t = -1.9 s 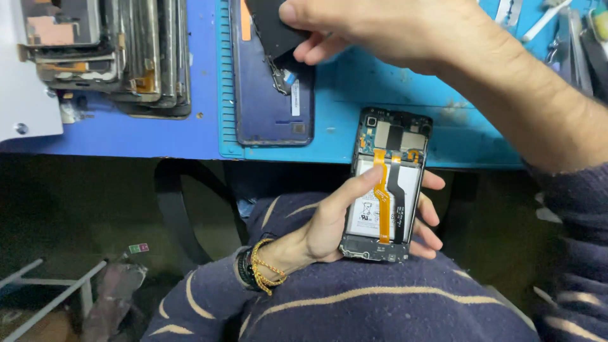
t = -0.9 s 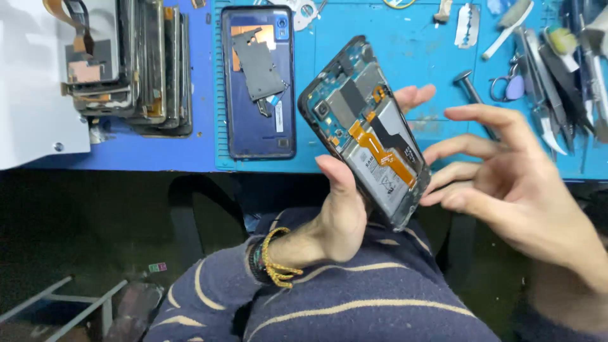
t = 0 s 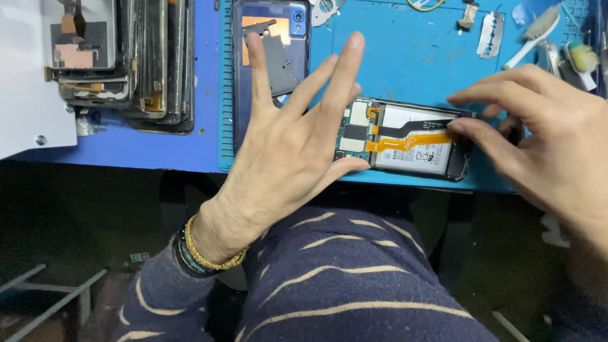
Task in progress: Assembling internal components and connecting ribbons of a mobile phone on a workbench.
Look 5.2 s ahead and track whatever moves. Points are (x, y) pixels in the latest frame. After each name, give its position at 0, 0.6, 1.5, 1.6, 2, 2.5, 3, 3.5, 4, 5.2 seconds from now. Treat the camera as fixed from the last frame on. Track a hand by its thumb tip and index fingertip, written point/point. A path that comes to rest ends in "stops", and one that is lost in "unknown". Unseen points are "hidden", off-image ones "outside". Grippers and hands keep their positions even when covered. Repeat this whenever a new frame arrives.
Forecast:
opened smartphone: (404, 138) (378, 137) (379, 138) (382, 138) (382, 134) (355, 134) (370, 109) (413, 129) (432, 130) (415, 131)
left hand: (364, 172)/(354, 64) (353, 175)/(333, 67) (348, 166)/(338, 74) (353, 168)/(336, 78) (360, 173)/(335, 78) (364, 163)/(325, 83) (334, 136)/(312, 82) (374, 174)/(377, 89) (382, 167)/(411, 70) (390, 167)/(406, 93)
right hand: (456, 129)/(453, 101) (394, 121)/(372, 102) (396, 120)/(389, 107) (411, 127)/(411, 120) (381, 133)/(385, 127) (371, 136)/(371, 118) (364, 138)/(357, 99) (531, 130)/(550, 118) (468, 171)/(486, 158) (440, 143)/(436, 119)

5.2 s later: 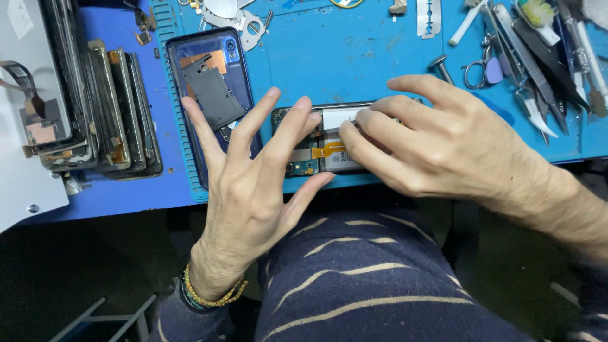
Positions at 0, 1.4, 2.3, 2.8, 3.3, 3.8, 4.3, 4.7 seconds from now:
opened smartphone: (334, 139) (368, 139) (360, 163) (407, 64) (322, 71) (344, 90) (341, 101) (279, 126)
left hand: (328, 176)/(302, 109) (375, 184)/(364, 99) (368, 179)/(395, 185) (325, 217)/(232, 197) (233, 112)/(344, 9) (236, 63)/(386, 31) (239, 79)/(375, 36) (180, 135)/(309, 81)
right hand: (369, 143)/(355, 121) (472, 128)/(498, 105) (432, 162)/(413, 103) (445, 111)/(467, 84) (354, 157)/(361, 143) (445, 122)/(448, 112) (413, 178)/(416, 148) (400, 170)/(390, 149)

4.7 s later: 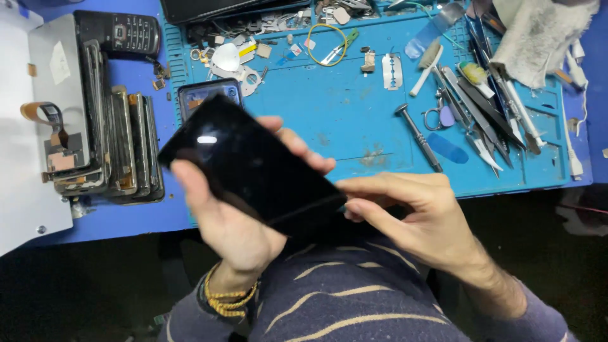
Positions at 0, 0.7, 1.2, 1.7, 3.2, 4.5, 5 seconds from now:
opened smartphone: (253, 166) (211, 187) (238, 189) (260, 188) (263, 188) (261, 186) (257, 190)
double-edge razor blade: (392, 71) (392, 71) (388, 78) (391, 72) (371, 88) (366, 131) (337, 102)
left hand: (167, 173)/(277, 130) (119, 221)/(235, 158) (155, 209)/(266, 151) (179, 201)/(287, 150) (186, 200)/(303, 161) (183, 196)/(303, 159) (179, 199)/(303, 165)
right hand: (359, 203)/(350, 185) (401, 82)/(407, 45) (390, 97)/(389, 60) (403, 61)/(404, 41) (393, 82)/(384, 92) (389, 122)/(393, 119) (357, 92)/(358, 85)

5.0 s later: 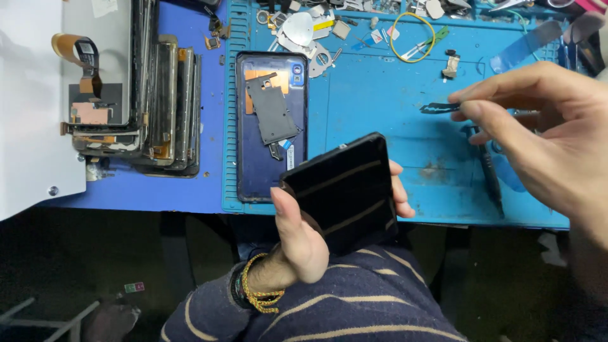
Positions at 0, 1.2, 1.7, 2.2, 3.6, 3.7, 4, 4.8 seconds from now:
opened smartphone: (340, 195) (340, 155) (343, 151) (343, 154) (324, 147) (319, 145) (310, 136) (320, 163)
double-edge razor blade: (442, 107) hidden hidden hidden (352, 46) stops
double-edge razor blade: hidden hidden hidden (295, 16) (274, 9) (272, 8) outside (393, 76)
metal opening pick: (297, 28) (297, 28) (297, 29) (338, 29) (324, 35) stops
left hand: (257, 194)/(387, 171) (270, 129)/(377, 172) (270, 125)/(378, 169) (271, 130)/(375, 173) (253, 114)/(370, 158) (247, 116)/(362, 161) (236, 93)/(366, 137) (255, 126)/(368, 138)
right hand: (472, 102)/(472, 93) (306, 21)/outside (288, 26)/outside (337, 27)/(335, 9) (300, 39)/(290, 14) (296, 26)/(296, 9) outside (416, 61)/(414, 49)

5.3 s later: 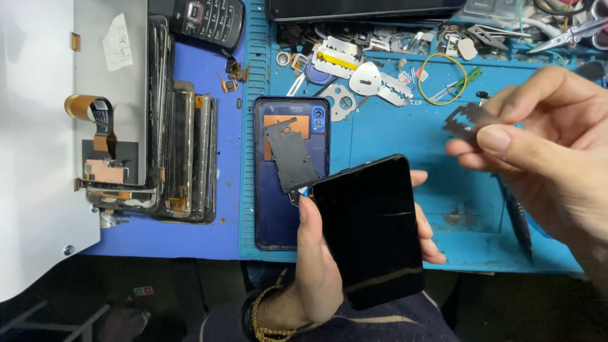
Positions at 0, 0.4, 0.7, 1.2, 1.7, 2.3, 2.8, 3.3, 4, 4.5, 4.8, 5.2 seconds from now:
opened smartphone: (369, 232) (374, 212) (383, 207) (423, 233) (452, 240) (460, 250) (460, 251) (438, 254) (363, 232) (384, 244) (409, 255) (410, 264)
double-edge razor blade: (472, 124) (532, 161) (518, 175) (524, 186) (509, 192) (513, 198) (516, 199) (485, 214) (432, 223) (455, 224) (458, 232) (454, 227)
left hand: (296, 188)/(421, 181) (288, 168)/(404, 151) (292, 182)/(386, 112) (322, 237)/(434, 150) (376, 261)/(462, 173) (396, 297)/(468, 183) (398, 295)/(473, 187) (353, 262)/(445, 200) (254, 233)/(336, 174) (276, 233)/(343, 180) (326, 245)/(390, 201) (339, 252)/(400, 204)
right hand: (494, 128)/(506, 117) (519, 175)/(511, 157) (514, 176)/(513, 173) (527, 184)/(553, 163) (516, 182)/(535, 176) (524, 192)/(541, 183) (524, 194)/(544, 185) (489, 211)/(508, 195) (440, 227)/(443, 214) (459, 225)/(472, 203) (465, 217)/(489, 211) (468, 218)/(486, 213)

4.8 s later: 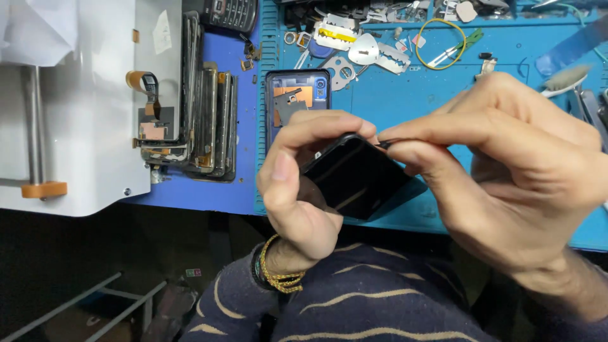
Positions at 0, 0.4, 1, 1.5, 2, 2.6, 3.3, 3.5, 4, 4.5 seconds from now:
double-edge razor blade: (386, 144) (380, 139) (386, 139) (396, 150) (399, 157) (396, 150) (398, 163) (393, 156) (392, 144) (404, 162)
left hand: (279, 157)/(345, 135) (287, 159)/(353, 137) (293, 156)/(360, 141) (293, 153)/(362, 139) (307, 152)/(361, 147) (311, 154)/(365, 149) (286, 146)/(350, 138) (298, 151)/(353, 143) (311, 155)/(362, 147) (302, 151)/(357, 144)
right hand: (396, 136)/(405, 121) (394, 132)/(401, 122) (404, 140)/(407, 127) (413, 151)/(411, 136) (409, 152)/(421, 148) (405, 145)/(418, 140) (407, 157)/(416, 148) (405, 152)/(416, 145) (403, 142)/(416, 134) (414, 158)/(423, 148)

